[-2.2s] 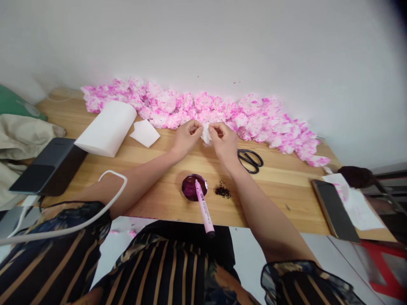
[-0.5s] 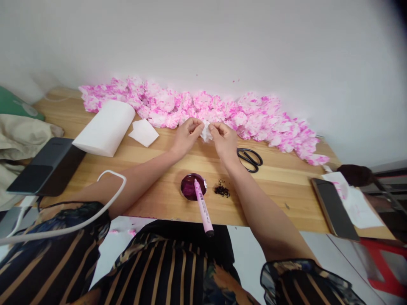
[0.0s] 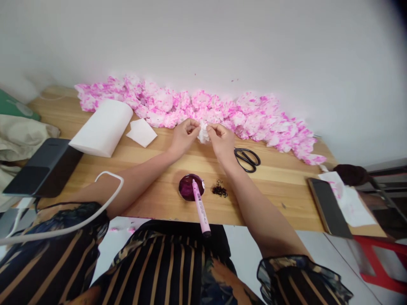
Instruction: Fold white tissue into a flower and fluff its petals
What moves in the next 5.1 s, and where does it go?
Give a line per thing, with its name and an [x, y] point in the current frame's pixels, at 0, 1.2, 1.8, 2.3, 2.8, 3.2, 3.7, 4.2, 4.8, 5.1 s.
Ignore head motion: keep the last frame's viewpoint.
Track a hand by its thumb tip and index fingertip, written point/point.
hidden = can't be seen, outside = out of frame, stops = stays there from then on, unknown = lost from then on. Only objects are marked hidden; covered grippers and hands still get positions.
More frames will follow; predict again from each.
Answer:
white tissue flower: [203, 132] [201, 130] [201, 126] [201, 129] [203, 128] [199, 124] [202, 125] [203, 128] [200, 123] [201, 126]
left hand: [199, 128]/[198, 128] [200, 124]/[197, 120] [201, 132]/[200, 122] [199, 132]/[198, 118] [202, 127]/[197, 116] [196, 128]/[193, 113] [201, 126]/[196, 115] [196, 129]/[199, 129] [193, 126]/[194, 123] [195, 123]/[196, 122]

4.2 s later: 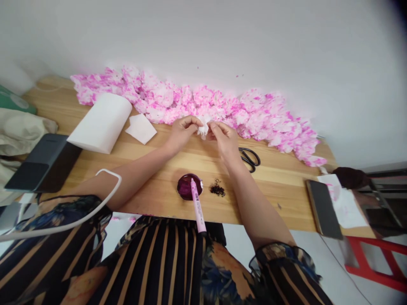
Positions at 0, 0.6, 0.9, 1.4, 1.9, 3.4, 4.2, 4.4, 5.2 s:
right hand: [210, 122]/[204, 126] [203, 130]/[200, 128] [205, 130]/[201, 132] stops

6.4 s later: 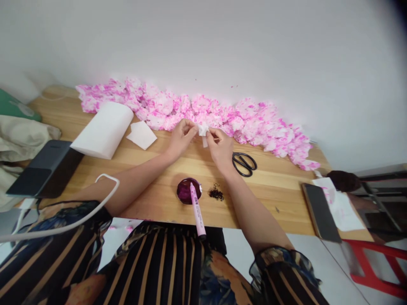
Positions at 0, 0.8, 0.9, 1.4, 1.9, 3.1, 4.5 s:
left hand: [197, 128]/[194, 129] [196, 133]/[194, 126] [198, 134]/[196, 127] [200, 133]/[197, 134] [200, 132]/[197, 134] [202, 131]/[198, 133] [203, 135]/[200, 136]

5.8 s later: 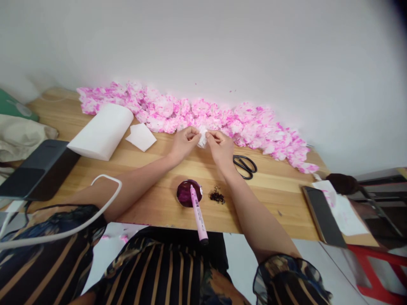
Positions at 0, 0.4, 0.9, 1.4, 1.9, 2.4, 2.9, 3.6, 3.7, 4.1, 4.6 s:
left hand: [200, 136]/[198, 137] [203, 137]/[201, 139] [198, 134]/[198, 137] [201, 136]/[199, 137] [200, 134]/[198, 137] [199, 134]/[198, 136] [201, 135]/[199, 137] [199, 133]/[198, 136] [199, 132]/[197, 132] [203, 141]/[201, 130] [198, 135]/[196, 124]

